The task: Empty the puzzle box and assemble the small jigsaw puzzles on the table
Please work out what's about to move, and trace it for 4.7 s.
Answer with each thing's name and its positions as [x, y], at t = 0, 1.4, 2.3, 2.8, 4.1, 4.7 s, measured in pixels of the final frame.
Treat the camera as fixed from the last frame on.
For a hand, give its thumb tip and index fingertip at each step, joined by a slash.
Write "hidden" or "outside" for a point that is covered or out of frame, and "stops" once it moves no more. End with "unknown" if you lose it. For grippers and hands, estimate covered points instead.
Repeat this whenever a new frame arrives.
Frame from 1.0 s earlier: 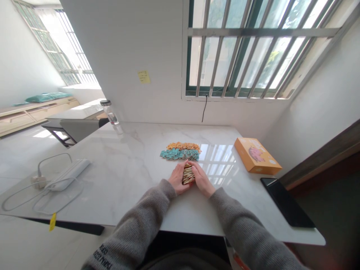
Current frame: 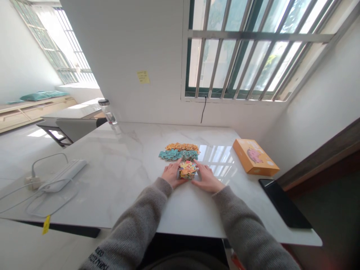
orange and red puzzle piece: hidden [189, 179] [191, 184] [207, 175] hidden [226, 171]
left hand: [186, 181]/[181, 159] [182, 183]/[185, 180] [188, 189]/[187, 184] [186, 186]/[187, 177] [180, 171]/[181, 167] [187, 170]/[186, 165]
right hand: [192, 179]/[193, 159] [192, 175]/[191, 171] [195, 187]/[190, 179] [208, 180]/[205, 168] [211, 166]/[208, 158] [190, 170]/[189, 161]

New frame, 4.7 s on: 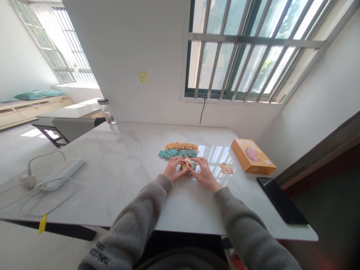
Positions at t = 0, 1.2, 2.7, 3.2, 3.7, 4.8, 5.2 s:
cream multicolored puzzle piece: [186, 164] [225, 167] [227, 167] hidden hidden hidden hidden
blue puzzle piece with yellow edge: hidden [189, 164] [187, 164] [206, 160] [224, 164] stops
yellow puzzle piece with red detail: hidden hidden hidden [190, 164] [190, 164] [189, 164] [194, 171]
left hand: [187, 169]/[186, 164] [184, 170]/[185, 165] [185, 172]/[184, 167] [183, 171]/[183, 159] [185, 171]/[185, 165] [190, 173]/[186, 167] [191, 178]/[192, 172]
right hand: [191, 168]/[190, 160] [230, 170]/[227, 166] [193, 168]/[190, 161] [211, 164]/[210, 158] [228, 167]/[226, 165] [198, 166]/[196, 159] [198, 166]/[195, 163]

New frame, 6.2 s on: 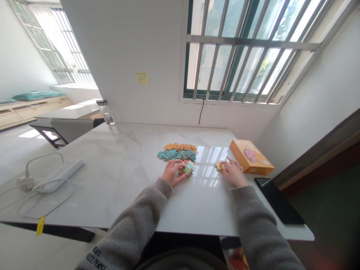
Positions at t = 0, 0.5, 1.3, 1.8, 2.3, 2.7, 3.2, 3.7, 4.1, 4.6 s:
green and blue puzzle piece: [188, 167] [191, 168] [191, 175] [146, 174] [149, 173] stops
left hand: [187, 174]/[185, 167] [184, 175]/[185, 171] [187, 179]/[189, 172] [144, 177]/[144, 171] [148, 177]/[146, 171] [149, 175]/[148, 172] [148, 176]/[153, 170] [178, 171]/[182, 164] [180, 172]/[184, 162] [181, 177]/[186, 166]
right hand: [223, 167]/[220, 163] [198, 166]/[196, 160] [197, 168]/[194, 166] [198, 170]/[193, 167] [198, 170]/[193, 166] [198, 170]/[193, 167] [199, 170]/[194, 166] [186, 170]/[188, 165] [190, 170]/[191, 162] [190, 177]/[187, 164]

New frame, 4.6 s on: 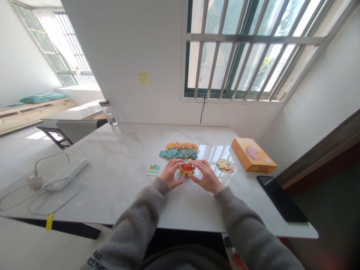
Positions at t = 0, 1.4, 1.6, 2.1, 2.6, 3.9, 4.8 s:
red and yellow puzzle piece: [187, 168] [225, 164] [225, 164] [225, 164] hidden hidden hidden
blue puzzle piece with orange edge: hidden [189, 166] [193, 170] [189, 169] [220, 161] [225, 163] [225, 163]
right hand: [191, 175]/[188, 163] [197, 165]/[194, 159] [197, 164]/[194, 161] [192, 174]/[190, 164] [219, 163]/[219, 157] [195, 167]/[193, 163] [197, 167]/[195, 159]

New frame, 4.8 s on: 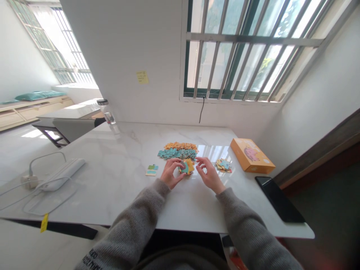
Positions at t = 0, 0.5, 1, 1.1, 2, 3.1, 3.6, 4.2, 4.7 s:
teal and yellow puzzle piece: [187, 167] [191, 173] [187, 165] [187, 166] [222, 162] stops
red and yellow striped puzzle piece: hidden hidden hidden hidden [187, 164] [186, 165] [188, 166] [185, 168] [150, 169]
left hand: [185, 173]/[183, 169] [188, 179]/[189, 172] [190, 177]/[188, 167] [190, 177]/[189, 169] [181, 171]/[183, 165] [186, 171]/[185, 163] [181, 169]/[186, 162] [182, 174]/[184, 163] [146, 174]/[149, 167]
right hand: [196, 167]/[194, 159] [195, 166]/[193, 163] [189, 172]/[187, 161] [187, 174]/[187, 161] [223, 164]/[219, 163] [189, 171]/[189, 163] [193, 166]/[193, 165] [191, 166]/[192, 165] [198, 163]/[198, 158]

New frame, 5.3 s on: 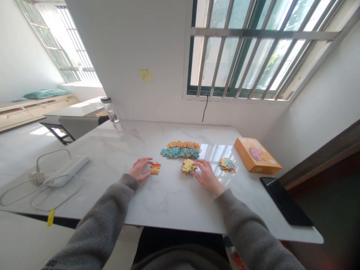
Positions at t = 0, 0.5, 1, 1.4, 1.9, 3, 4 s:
yellow and green puzzle piece: [189, 164] [191, 164] [190, 171] [189, 167] [154, 166] stops
left hand: [150, 171]/[154, 165] [183, 165]/[182, 159] [187, 168]/[188, 164] [190, 175]/[189, 164] [151, 171]/[154, 164] [150, 173]/[153, 171] [182, 175]/[182, 171]
right hand: [195, 171]/[192, 166] [196, 172]/[195, 163] [193, 172]/[192, 164] [193, 168]/[195, 170] [201, 166]/[198, 164] [197, 169]/[194, 164] [192, 174]/[190, 166]

